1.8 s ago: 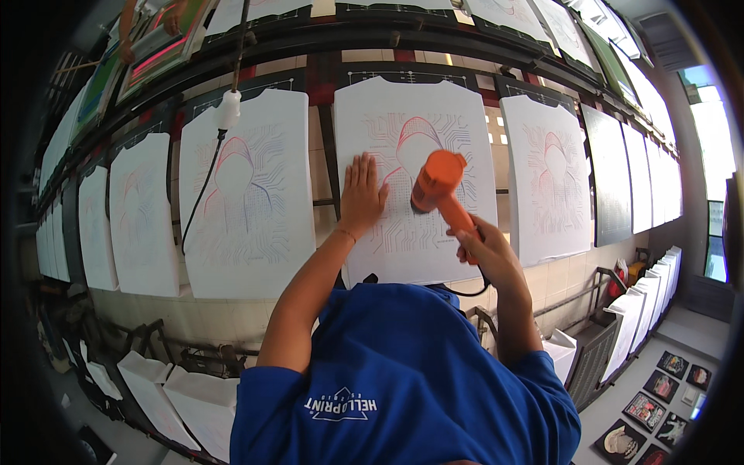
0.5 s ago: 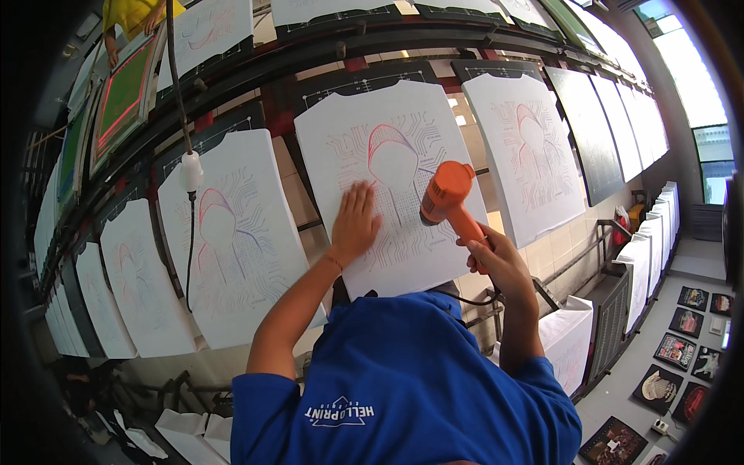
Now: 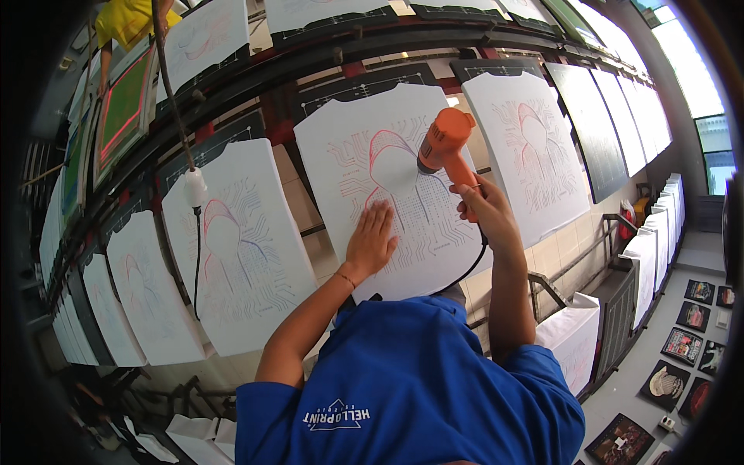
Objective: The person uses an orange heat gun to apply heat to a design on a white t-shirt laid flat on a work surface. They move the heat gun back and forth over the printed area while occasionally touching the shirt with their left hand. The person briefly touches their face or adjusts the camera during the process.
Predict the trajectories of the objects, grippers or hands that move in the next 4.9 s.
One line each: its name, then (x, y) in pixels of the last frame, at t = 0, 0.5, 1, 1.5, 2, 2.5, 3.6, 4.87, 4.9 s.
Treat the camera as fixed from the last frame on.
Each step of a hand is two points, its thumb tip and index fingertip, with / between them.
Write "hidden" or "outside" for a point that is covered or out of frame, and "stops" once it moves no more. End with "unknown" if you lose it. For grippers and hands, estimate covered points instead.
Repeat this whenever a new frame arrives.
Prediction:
orange heat gun: (448, 144) (460, 156) (461, 204) (491, 218) (435, 109) (426, 158) (243, 290) (201, 177) (199, 177)
black power cord with white plug: (195, 188) (195, 188) (195, 188) (195, 188) (195, 188) (198, 182) (90, 367) (73, 274) (73, 274)
left hand: (394, 236)/(388, 206) (368, 162)/(359, 136) (381, 217)/(373, 188) (365, 170)/(352, 145) (387, 239)/(376, 212) (229, 232)/(199, 233) (121, 379)/(126, 381) (164, 358)/(171, 364) (164, 359)/(171, 363)
right hand: (462, 186)/(458, 180) (468, 201)/(464, 190) (477, 248)/(472, 233) (494, 262)/(492, 247) (445, 148)/(439, 139) (447, 197)/(432, 187) (267, 338)/(273, 320) (216, 211)/(228, 217) (215, 210)/(226, 217)

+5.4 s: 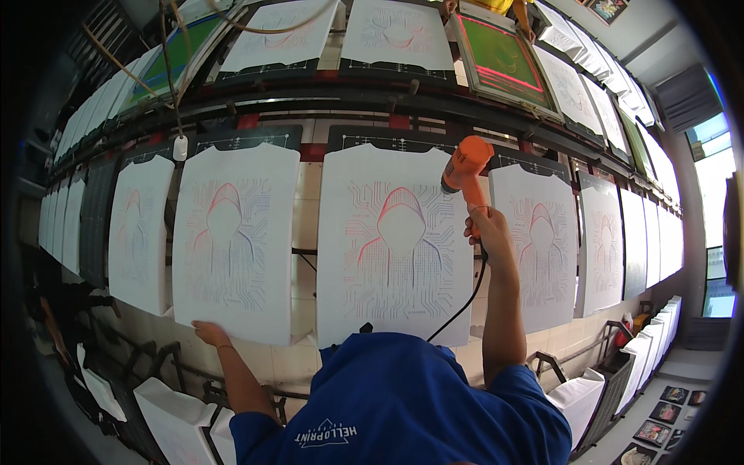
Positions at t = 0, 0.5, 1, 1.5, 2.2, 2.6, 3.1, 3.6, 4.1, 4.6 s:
orange heat gun: (467, 167) (448, 180) (458, 186) (456, 203) (433, 162) (420, 168) (435, 186) (459, 212) (446, 209) (413, 172)
right hand: (472, 205)/(470, 214) (461, 220)/(461, 232) (469, 226)/(468, 236) (470, 247)/(471, 256) (446, 201)/(446, 211) (437, 206)/(438, 216) (452, 227)/(454, 236) (471, 257)/(471, 264) (460, 250)/(457, 258) (428, 210)/(429, 222)

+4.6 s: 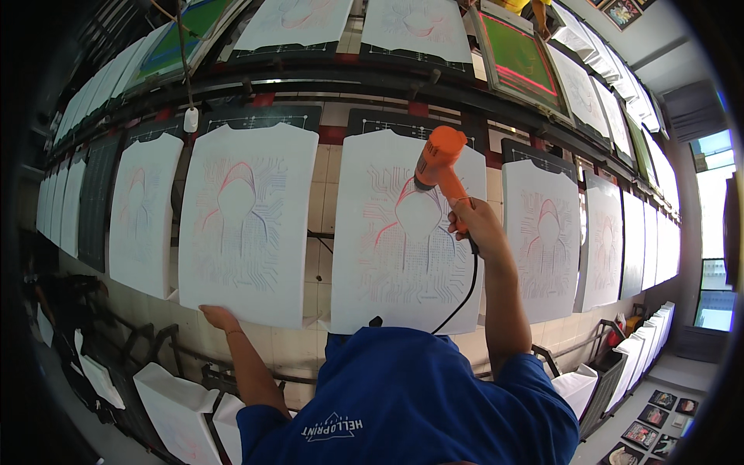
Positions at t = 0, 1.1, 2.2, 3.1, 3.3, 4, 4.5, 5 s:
orange heat gun: (439, 160) (418, 173) (423, 147) (408, 174) (403, 175) (385, 155) (398, 145) (419, 151)
left hand: (199, 305)/(209, 304) (201, 305)/(209, 297) (201, 305)/(209, 298) (202, 306)/(209, 298) (201, 306)/(209, 297) (202, 306)/(209, 297) (198, 305)/(202, 304) (401, 332)/(413, 284)
right hand: (453, 198)/(451, 210) (438, 212)/(439, 225) (434, 186)/(432, 196) (427, 215)/(429, 226) (424, 217)/(426, 227) (402, 198)/(404, 206) (409, 187)/(411, 195) (427, 193)/(427, 203)

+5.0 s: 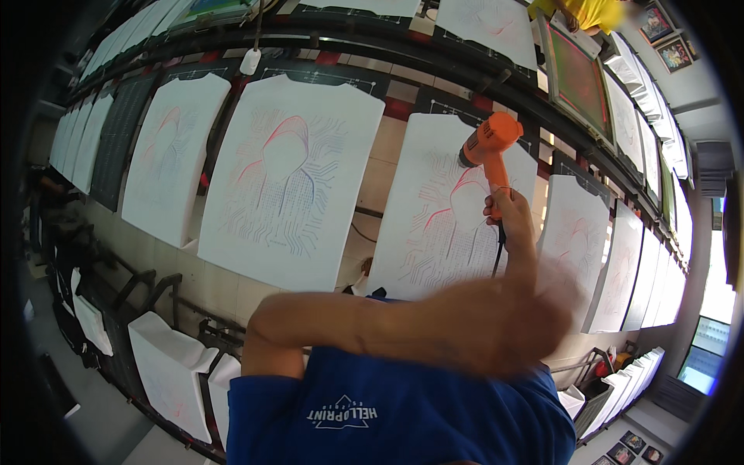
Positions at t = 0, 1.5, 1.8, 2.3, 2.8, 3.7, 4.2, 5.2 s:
orange heat gun: (491, 144) (465, 193) (448, 193) (458, 206) (484, 204) (502, 225) (462, 219) (478, 244)
left hand: (514, 314)/(542, 268) outside (387, 357)/(384, 348) (243, 266)/(227, 268) (229, 255)/(232, 264) stops
right hand: (492, 186)/(487, 196) (475, 240)/(472, 248) (460, 244)/(457, 251) (469, 254)/(466, 260) (485, 249)/(478, 256) (497, 268)/(491, 274) (470, 267)/(464, 273) (477, 290)/(471, 293)

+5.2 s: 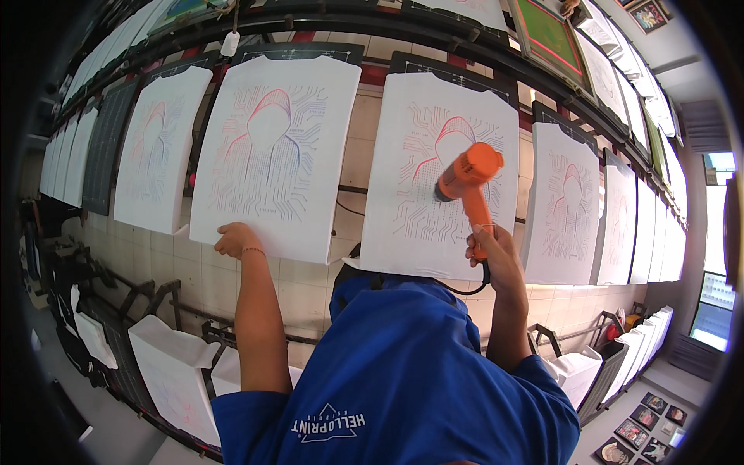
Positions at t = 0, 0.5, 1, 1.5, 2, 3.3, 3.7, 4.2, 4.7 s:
orange heat gun: (470, 178) (462, 188) (424, 176) (439, 180) (437, 203) (460, 218) (465, 179) (475, 178) (483, 172)
left hand: (219, 230)/(225, 246) (219, 231)/(224, 246) (221, 230)/(225, 244) (220, 230)/(225, 244) (219, 230)/(224, 244) (217, 230)/(222, 246) (320, 216)/(292, 203) (411, 183)/(401, 155) (416, 212)/(414, 183)
right hand: (476, 224)/(470, 232) (472, 234)/(468, 243) (440, 230)/(438, 235) (451, 236)/(448, 242) (450, 260)/(448, 265) (481, 265)/(476, 271) (480, 226)/(474, 233) (487, 219)/(480, 230) (490, 222)/(484, 232)

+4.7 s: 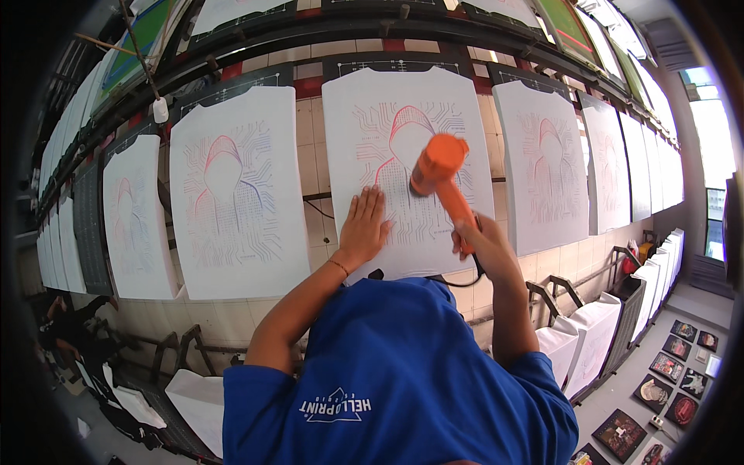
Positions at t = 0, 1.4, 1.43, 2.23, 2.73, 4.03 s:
orange heat gun: (439, 170) (454, 197) (450, 201) (469, 203) (460, 136) (490, 147)
left hand: (388, 218)/(378, 190) (386, 219)/(381, 190) (386, 221)/(381, 192) (393, 236)/(390, 206) (381, 166)/(375, 138) (371, 130)/(359, 107)
right hand: (458, 222)/(455, 232) (469, 249)/(464, 255) (468, 253)/(463, 258) (484, 254)/(478, 260) (475, 187)/(470, 198) (495, 193)/(488, 202)

